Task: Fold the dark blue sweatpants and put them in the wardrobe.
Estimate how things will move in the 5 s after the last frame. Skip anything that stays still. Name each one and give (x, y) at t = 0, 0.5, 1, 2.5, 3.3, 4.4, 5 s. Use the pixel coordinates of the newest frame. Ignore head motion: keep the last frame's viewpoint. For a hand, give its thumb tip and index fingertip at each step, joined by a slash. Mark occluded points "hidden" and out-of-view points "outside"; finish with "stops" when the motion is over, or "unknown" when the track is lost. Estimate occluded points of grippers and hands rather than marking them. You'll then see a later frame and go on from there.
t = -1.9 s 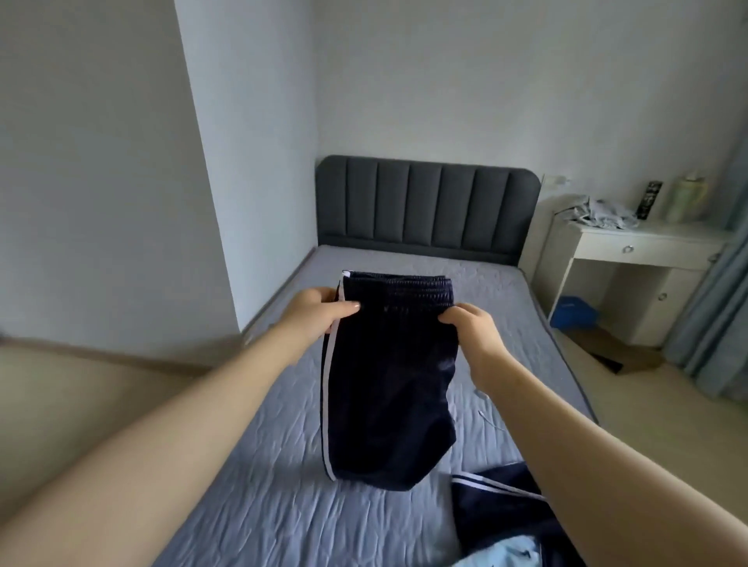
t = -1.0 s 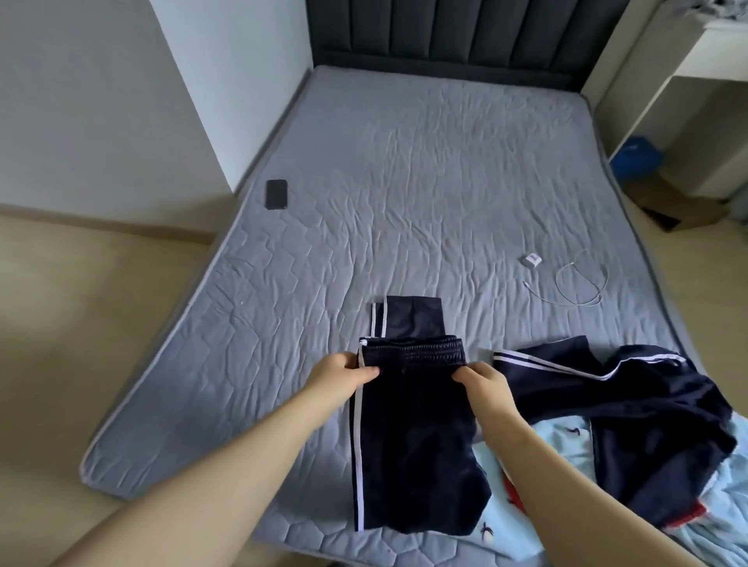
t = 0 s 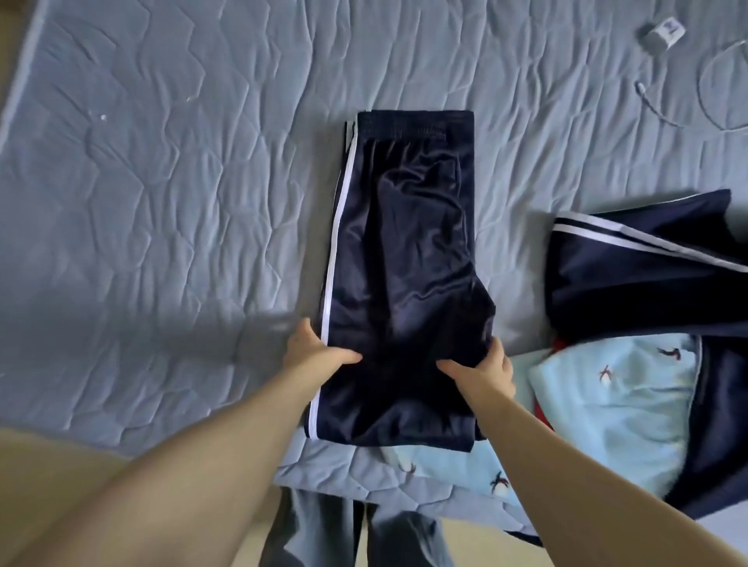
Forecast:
dark blue sweatpants with white side stripe: (403, 286) (397, 304) (391, 350) (372, 331) hidden hidden hidden
left hand: (361, 357)/(308, 323) (338, 410)/(329, 403) (301, 412)/(304, 411) (333, 321)/(340, 339) unknown
right hand: (438, 360)/(486, 337) (423, 408)/(432, 414) (443, 429)/(447, 439) (404, 334)/(413, 345) unknown

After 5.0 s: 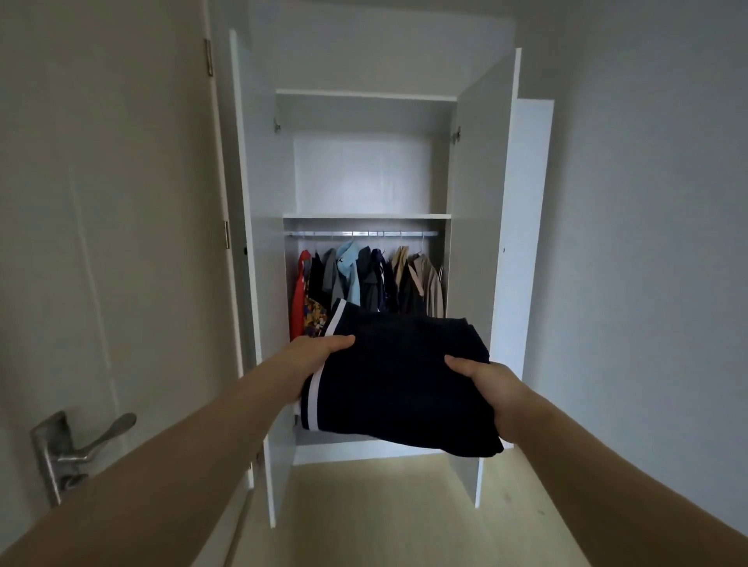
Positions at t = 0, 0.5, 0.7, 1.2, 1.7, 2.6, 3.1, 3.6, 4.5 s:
dark blue sweatpants with white side stripe: (400, 379) (384, 282) (381, 265) (381, 226) (353, 198) (320, 209) (314, 207) (314, 207) (322, 212)
left hand: (358, 338)/(347, 349) (359, 261)/(355, 270) (360, 245)/(355, 255) (360, 213)/(357, 220) (336, 184)/(330, 190) (300, 206)/(296, 208) (317, 202)/(314, 207) (312, 203)/(311, 208) (337, 255)/(340, 253)
right hand: (441, 357)/(442, 363) (404, 266)/(409, 270) (398, 252)/(402, 256) (393, 214)/(396, 218) (365, 189)/(369, 192) (338, 204)/(339, 206) (334, 204)/(332, 207) (335, 203)/(334, 204) (351, 256)/(350, 255)

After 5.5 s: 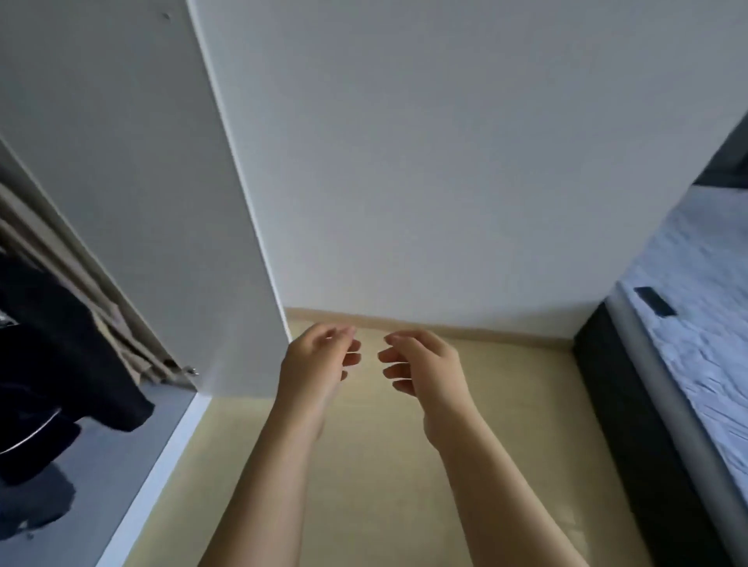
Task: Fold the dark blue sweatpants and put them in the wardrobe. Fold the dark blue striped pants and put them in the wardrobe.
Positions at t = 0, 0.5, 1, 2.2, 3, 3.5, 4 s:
left hand: (348, 325)/(359, 331) outside outside outside outside outside outside
right hand: (390, 342)/(382, 343) outside outside outside outside outside outside

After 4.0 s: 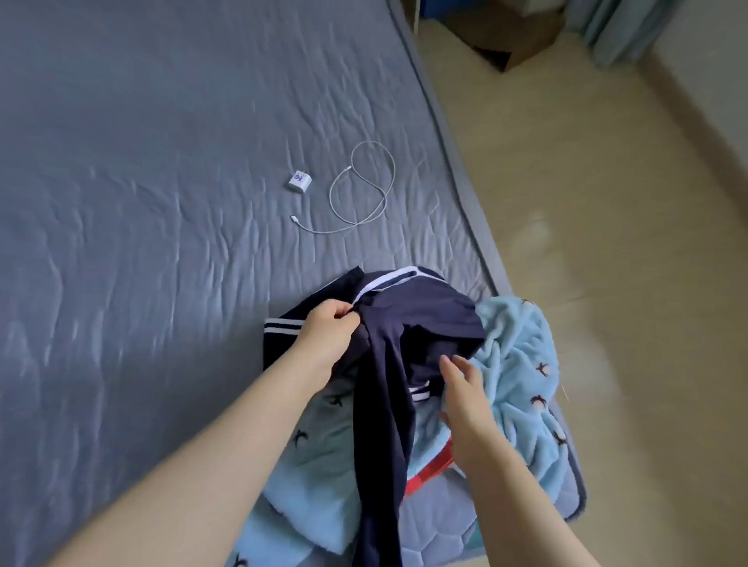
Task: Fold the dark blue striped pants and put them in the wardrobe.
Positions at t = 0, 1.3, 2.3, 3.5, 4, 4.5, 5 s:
dark blue pants with double white stripes: (392, 339) outside outside hidden hidden hidden outside
left hand: (353, 312)/(360, 308) outside unknown

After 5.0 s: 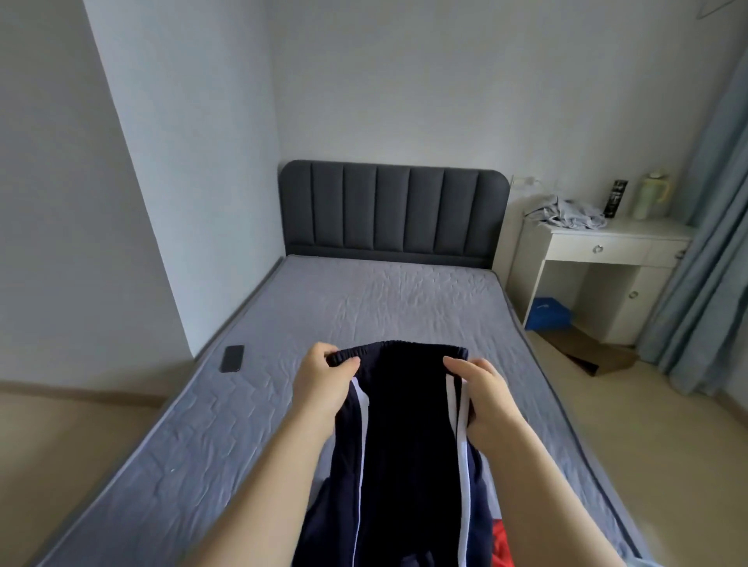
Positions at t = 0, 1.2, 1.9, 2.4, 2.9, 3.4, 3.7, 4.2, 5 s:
dark blue pants with double white stripes: (403, 468) (371, 467) (380, 477) (384, 480) (385, 486) (355, 435) (296, 351) (128, 280) (238, 303)
left hand: (353, 357)/(345, 356) (340, 382)/(356, 338) (352, 384)/(360, 373) (382, 382)/(378, 349) (349, 409)/(350, 365) (313, 324)/(311, 320) (252, 208)/(254, 205) (146, 96)/(150, 124) (250, 187)/(252, 181)
right hand: (439, 364)/(445, 371) (395, 382)/(409, 337) (382, 381)/(403, 333) (402, 350)/(429, 375) (402, 399)/(406, 382) (388, 332)/(397, 337) (336, 215)/(347, 233) (238, 91)/(268, 142) (306, 214)/(311, 207)

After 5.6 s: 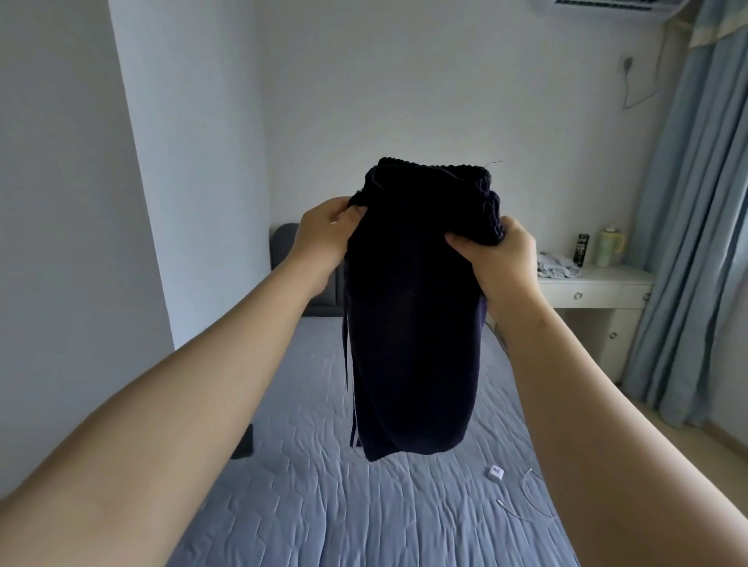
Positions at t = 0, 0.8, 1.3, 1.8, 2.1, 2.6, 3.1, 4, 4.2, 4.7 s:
dark blue pants with double white stripes: (415, 321) outside outside outside outside outside outside outside outside outside
left hand: (362, 202)/(374, 207) (375, 516)/(378, 533) outside outside outside outside outside outside outside outside
right hand: (445, 231)/(467, 230) outside outside outside outside outside outside outside outside outside

